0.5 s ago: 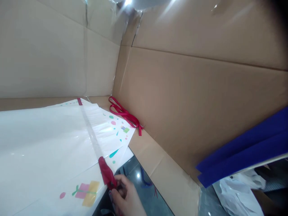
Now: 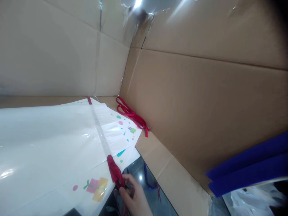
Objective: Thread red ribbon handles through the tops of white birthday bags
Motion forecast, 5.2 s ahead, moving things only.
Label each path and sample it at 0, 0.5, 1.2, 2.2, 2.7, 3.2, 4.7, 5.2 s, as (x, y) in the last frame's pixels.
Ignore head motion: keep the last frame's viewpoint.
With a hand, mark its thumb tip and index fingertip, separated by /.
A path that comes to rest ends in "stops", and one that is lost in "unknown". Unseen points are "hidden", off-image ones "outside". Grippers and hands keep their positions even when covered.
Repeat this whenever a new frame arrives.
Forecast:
plain white plastic bag: (50, 149) (50, 149) (39, 155) (33, 156) (19, 161) (15, 159) (16, 160) (6, 165)
red ribbon: (115, 171) (116, 173) (122, 173) (121, 176) (111, 163) (111, 171) (112, 175) (110, 163)
right hand: (118, 188)/(118, 180) (123, 196)/(124, 177) (127, 203)/(124, 195) unknown

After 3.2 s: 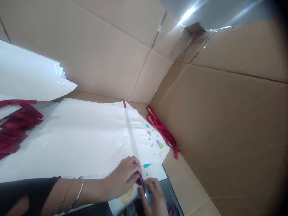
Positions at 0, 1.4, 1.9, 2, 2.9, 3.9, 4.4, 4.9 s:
plain white plastic bag: (86, 139) (85, 139) (80, 141) (80, 141) (105, 145) (113, 149) stops
red ribbon: (140, 179) (142, 185) (140, 171) (140, 167) (131, 116) stops
left hand: (137, 175)/(141, 179) (136, 174)/(138, 178) (137, 175)/(139, 178) (137, 175)/(139, 178) (126, 125)/(125, 121) (133, 111)/(131, 114) stops

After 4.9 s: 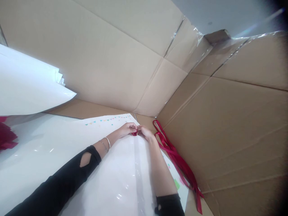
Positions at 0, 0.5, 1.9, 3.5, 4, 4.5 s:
plain white plastic bag: (110, 180) (110, 181) outside (100, 214) outside outside
red ribbon: (135, 133) (135, 130) outside (139, 135) (139, 136) outside
thin metal threading rod: (136, 122) (136, 121) (143, 143) stops
left hand: (138, 131)/(136, 130) (137, 127)/(135, 124) (141, 136)/(140, 138) (140, 137)/(139, 135) (140, 136)/(141, 135) (140, 136)/(141, 134)
right hand: (134, 126)/(133, 128) (135, 126)/(135, 130) outside unknown

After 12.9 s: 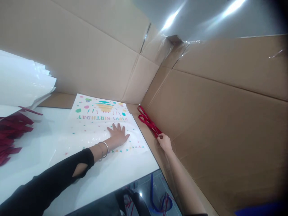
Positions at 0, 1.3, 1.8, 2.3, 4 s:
Happy Birthday printed bag: (103, 129) (90, 135) stops
thin metal threading rod: hidden (138, 114) (126, 96) (112, 99) (196, 137)
red ribbon: (151, 125) (101, 139) (108, 139) (106, 137) (108, 138)
right hand: (156, 135)/(157, 137) (145, 129)/(144, 131) (138, 121)/(137, 121) (127, 127)/(128, 126) (181, 112)/(166, 110)

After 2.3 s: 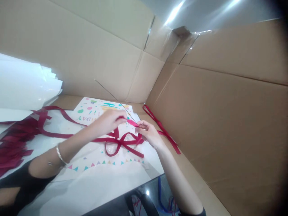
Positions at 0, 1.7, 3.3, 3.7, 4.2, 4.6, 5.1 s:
thin metal threading rod: (117, 100) (219, 144) (150, 133) (144, 140) (139, 146) (140, 145) (143, 149)
red ribbon: (112, 140) (116, 142) (121, 146) (118, 147) (120, 146) (120, 148) (127, 132)
left hand: (125, 118)/(125, 121) (128, 129)/(137, 126) (127, 142)/(144, 126) (131, 134)/(139, 134) (128, 125)/(130, 129) (126, 122)/(131, 124) (129, 136)/(137, 133)
right hand: (134, 128)/(135, 127) (198, 113)/(179, 111) (149, 136)/(145, 145) (142, 141)/(146, 153) (145, 149)/(131, 147) (146, 150)/(131, 143) (139, 149)/(126, 144)

